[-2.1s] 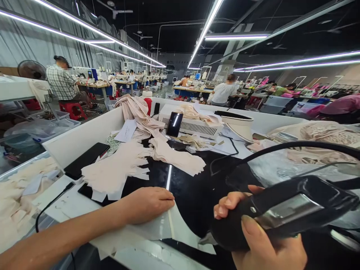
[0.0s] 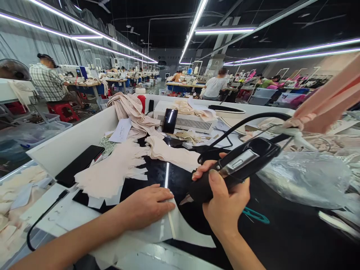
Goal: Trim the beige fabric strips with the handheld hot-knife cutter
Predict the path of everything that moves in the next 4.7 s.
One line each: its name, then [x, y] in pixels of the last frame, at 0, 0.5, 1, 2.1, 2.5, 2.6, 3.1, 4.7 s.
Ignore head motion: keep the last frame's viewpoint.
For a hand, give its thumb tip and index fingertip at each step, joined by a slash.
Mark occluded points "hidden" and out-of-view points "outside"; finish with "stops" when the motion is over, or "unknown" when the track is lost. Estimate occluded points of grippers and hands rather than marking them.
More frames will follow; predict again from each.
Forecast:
black handheld hot-knife cutter: [233, 168] [240, 176] [237, 180] [310, 220] [317, 224] [308, 219] [278, 206] outside
beige fabric piece: [166, 229] [163, 231] [163, 230] [153, 215] [155, 212] [155, 212] [154, 212] [166, 214]
left hand: [169, 207]/[173, 208] [173, 217]/[174, 219] [168, 217]/[177, 219] [183, 234]/[188, 233] [178, 234]/[185, 237] [177, 235]/[185, 237] [176, 233]/[185, 236] [182, 181]/[183, 184]
right hand: [206, 165]/[217, 158] [208, 172]/[218, 165] [204, 173]/[213, 172] [242, 201]/[256, 185] [242, 200]/[257, 186] [237, 197]/[251, 185] [222, 188]/[233, 186] [179, 223]/[172, 209]

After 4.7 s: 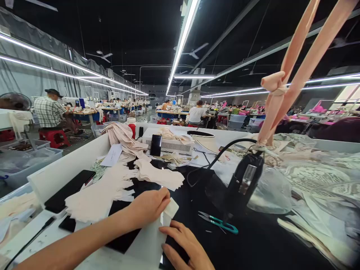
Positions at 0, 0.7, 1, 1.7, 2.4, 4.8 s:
beige fabric piece: [152, 236] [161, 171] [160, 174] [159, 177] stops
left hand: [166, 199]/[167, 203] [154, 157]/[152, 154] [151, 164]/[149, 160] [147, 165]/[147, 162] [152, 176]/[155, 172] [116, 168]/[114, 165]
right hand: [164, 245]/[158, 230] [176, 168]/[173, 165] [170, 166]/[173, 166] [170, 170]/[173, 165] [160, 181]/[162, 174] [151, 212]/[145, 202]

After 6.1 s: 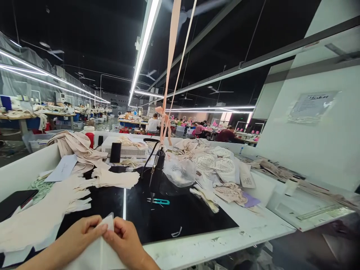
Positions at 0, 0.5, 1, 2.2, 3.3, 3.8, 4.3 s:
beige fabric piece: [100, 251] [95, 249] [94, 248] [97, 229] [101, 216] [96, 225] [104, 220]
left hand: [110, 225]/[96, 236] [107, 224]/[90, 237] [107, 217]/[98, 232] [108, 206]/[97, 221] [110, 232]/[118, 230] unknown
right hand: [102, 233]/[107, 237] [88, 265]/[104, 251] outside/[102, 259] [88, 255]/[96, 256] [113, 212]/[114, 210] [113, 218]/[115, 218] [111, 235]/[112, 229]

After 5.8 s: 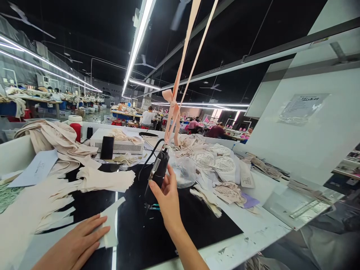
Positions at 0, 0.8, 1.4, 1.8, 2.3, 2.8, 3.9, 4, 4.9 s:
black handheld hot-knife cutter: [158, 173] [150, 178] [152, 187] [148, 189] [146, 190] [148, 187] stops
left hand: [95, 243]/[111, 228] [98, 242]/[113, 228] [104, 240]/[113, 231] [116, 249]/[111, 250] [116, 242]/[113, 248] [118, 249]/[114, 247] [117, 234]/[115, 241] [117, 234]/[115, 240] [113, 241]/[119, 242]
right hand: [149, 180]/[164, 164] [134, 177]/[143, 173] [133, 191]/[143, 181] [130, 195]/[140, 183] [128, 195]/[138, 184] [130, 192]/[139, 180] stops

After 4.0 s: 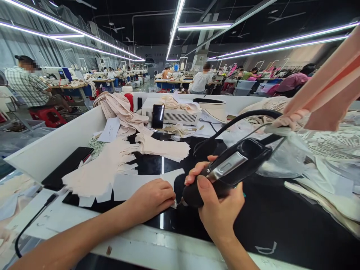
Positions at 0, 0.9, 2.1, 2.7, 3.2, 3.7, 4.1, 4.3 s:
black handheld hot-knife cutter: [227, 170] [228, 169] [231, 165] [230, 166] [228, 171] [260, 162] [234, 156] [231, 157]
beige fabric piece: [146, 184] [148, 183] [148, 184] [147, 183] [149, 184] [146, 196] [146, 201] [144, 201]
left hand: [174, 199]/[172, 203] [171, 203]/[177, 206] [171, 204]/[176, 207] [171, 205]/[177, 207] [170, 204]/[177, 203] [174, 220]/[176, 225] [184, 200]/[187, 201] [184, 200]/[188, 197]
right hand: [195, 170]/[210, 161] [197, 171]/[211, 160] [199, 166]/[211, 156] [197, 166]/[210, 157] [195, 171]/[209, 161] [227, 156]/[238, 151] [210, 152]/[218, 154] [208, 153]/[218, 152]

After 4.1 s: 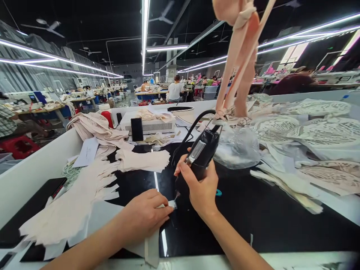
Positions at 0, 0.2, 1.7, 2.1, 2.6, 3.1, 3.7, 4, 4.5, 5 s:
beige fabric piece: [129, 225] [128, 226] [128, 228] [128, 227] [134, 227] [138, 227] [139, 225] stops
left hand: [169, 213]/[172, 213] [170, 212]/[173, 208] [166, 213]/[172, 205] [167, 213]/[173, 205] [164, 210]/[168, 209] [161, 209]/[163, 211] stops
right hand: [178, 160]/[187, 159] [177, 160]/[187, 157] [179, 160]/[187, 159] [178, 164]/[185, 161] [179, 165]/[189, 160] [182, 165]/[191, 155] [173, 160]/[183, 152] [175, 159]/[186, 151] [180, 159]/[190, 151] [178, 164]/[186, 156]

